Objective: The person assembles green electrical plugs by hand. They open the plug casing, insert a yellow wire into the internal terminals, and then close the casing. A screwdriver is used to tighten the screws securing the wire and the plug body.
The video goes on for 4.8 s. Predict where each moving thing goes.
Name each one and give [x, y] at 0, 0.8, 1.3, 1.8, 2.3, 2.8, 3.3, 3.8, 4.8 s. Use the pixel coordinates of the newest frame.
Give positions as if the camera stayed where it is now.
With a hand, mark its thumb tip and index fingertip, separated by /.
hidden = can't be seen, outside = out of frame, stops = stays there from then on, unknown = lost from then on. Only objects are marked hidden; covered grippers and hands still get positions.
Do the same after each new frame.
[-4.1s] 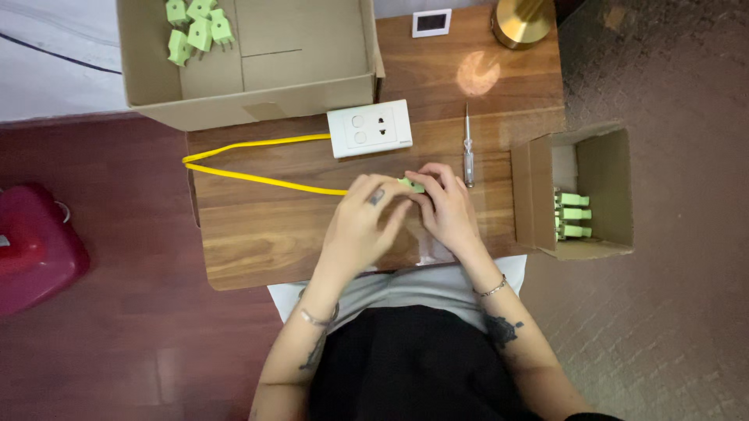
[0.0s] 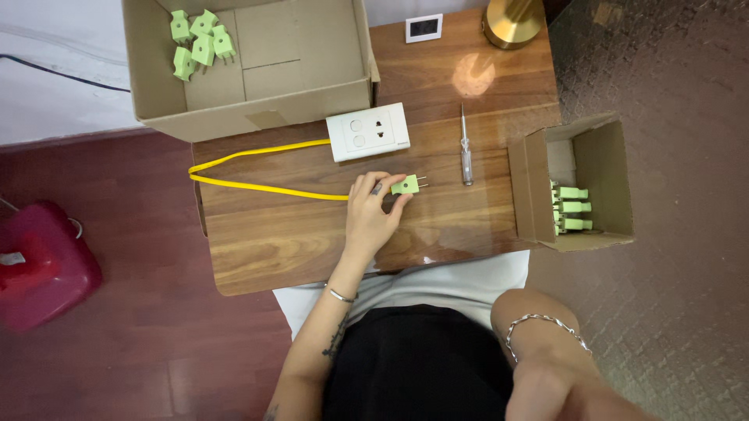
clear-handled screwdriver: [465, 151] [465, 151] [465, 151] [465, 151] [462, 148] [475, 156] [432, 170] [423, 168] [413, 174]
right hand: [567, 398]/[567, 406] [538, 318]/[541, 328] [507, 268]/[511, 277] [499, 221]/[483, 210] [456, 165]/[475, 164] [470, 158]/[484, 158] [424, 170]/[433, 161] [412, 170]/[419, 158] [401, 178]/[403, 171]

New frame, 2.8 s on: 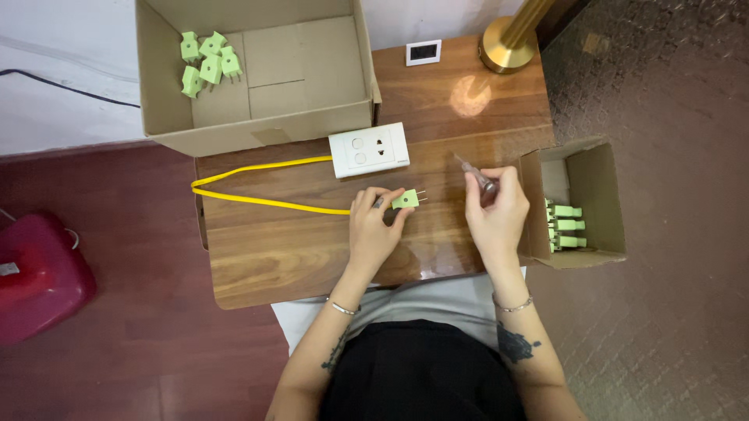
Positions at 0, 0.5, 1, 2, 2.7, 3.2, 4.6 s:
clear-handled screwdriver: [475, 174] [435, 187] [426, 185] [416, 191] [407, 194] [414, 193] [419, 195]
right hand: [471, 177]/[485, 177] [427, 188]/[435, 179] [415, 187]/[422, 176] [404, 195]/[406, 188] [413, 198]/[391, 167] [410, 197]/[402, 193] [400, 207]/[408, 191]

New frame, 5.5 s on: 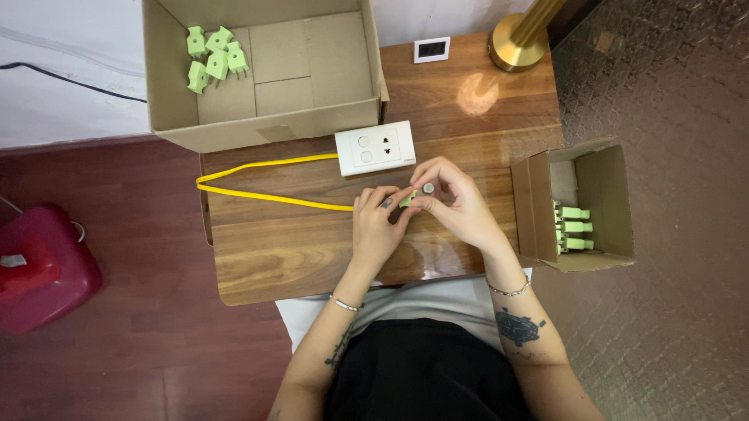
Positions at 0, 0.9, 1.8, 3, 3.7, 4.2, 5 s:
clear-handled screwdriver: [426, 189] [423, 192] [421, 192] [420, 182] [424, 190] [461, 179] [464, 155]
right hand: [408, 200]/[414, 186] [407, 202]/[412, 187] [408, 202]/[410, 189] [423, 184]/[407, 170] [411, 197]/[412, 184] [455, 176]/[464, 168] [465, 177]/[464, 173]

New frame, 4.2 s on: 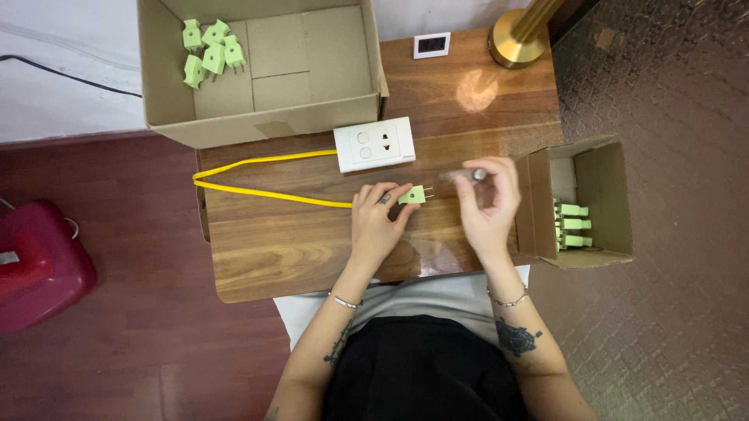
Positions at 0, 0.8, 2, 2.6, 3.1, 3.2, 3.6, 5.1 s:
clear-handled screwdriver: [461, 175] [464, 151] stops
green plug cover: [412, 195] [413, 196] [412, 211] [411, 204] [410, 204] [411, 205] [412, 205] [419, 186]
green plug base: [412, 196] [413, 197] [413, 212] [411, 205] stops
left hand: [419, 206]/[410, 188] [419, 208]/[408, 190] [412, 225]/[410, 204] [410, 220]/[408, 196] [389, 212]/[389, 209] stops
right hand: [455, 173]/[465, 165] [465, 174]/[464, 169] [426, 201]/[423, 195] [417, 212]/[417, 196] [417, 211]/[417, 196] [417, 212]/[417, 195] [414, 215]/[415, 195] [435, 191]/[422, 185]

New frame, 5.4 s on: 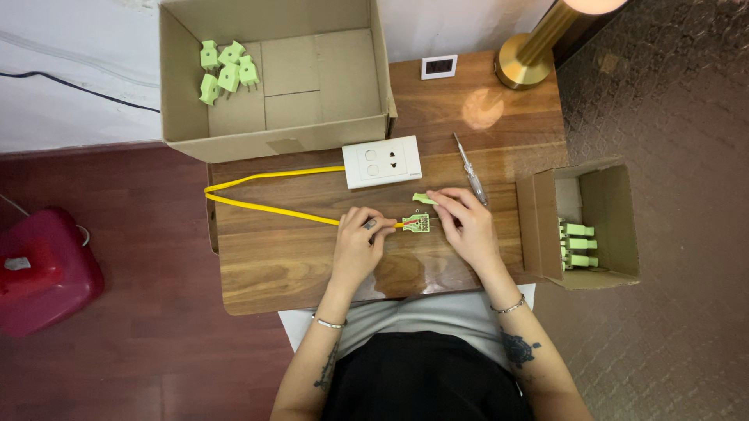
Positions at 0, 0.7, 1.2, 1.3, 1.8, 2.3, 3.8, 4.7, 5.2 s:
right hand: [438, 207]/[428, 199] [448, 200]/[440, 191] [559, 349]/[557, 359] [553, 349]/[553, 362] [538, 368]/[550, 385] [506, 366]/[510, 376] [435, 222]/[434, 220] [446, 213]/[445, 214] [444, 210]/[445, 212]

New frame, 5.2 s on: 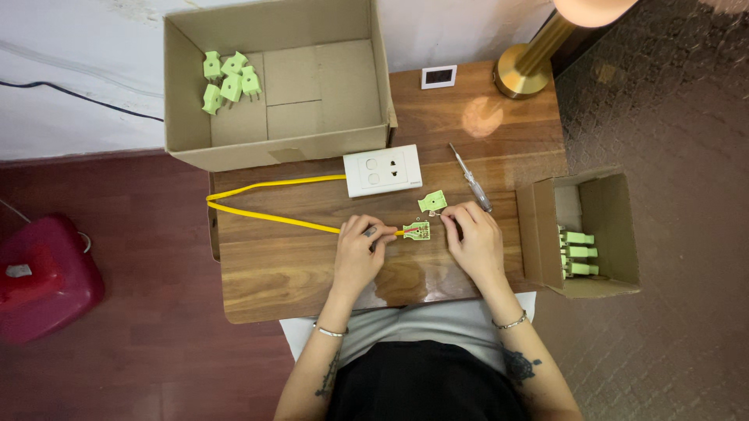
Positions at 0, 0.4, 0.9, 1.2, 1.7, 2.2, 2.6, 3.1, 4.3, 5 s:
yellow cable: [277, 219] [278, 219] [278, 218] [278, 219] [277, 219] [278, 219] [279, 220] [279, 223] [278, 227] [279, 238]
left hand: [394, 235]/[395, 234] [394, 235]/[395, 234] [394, 235]/[395, 234] [394, 236]/[395, 234] [395, 236]/[395, 234] [395, 235]/[396, 234] [395, 237]/[396, 235] [379, 244]/[392, 240] [379, 246]/[387, 246] [372, 231]/[381, 226]
right hand: [444, 217]/[445, 218] [449, 216]/[447, 216] [435, 238]/[435, 234] [436, 238]/[435, 235] [445, 226]/[445, 227] [439, 229]/[439, 224] [429, 239]/[429, 228] stops

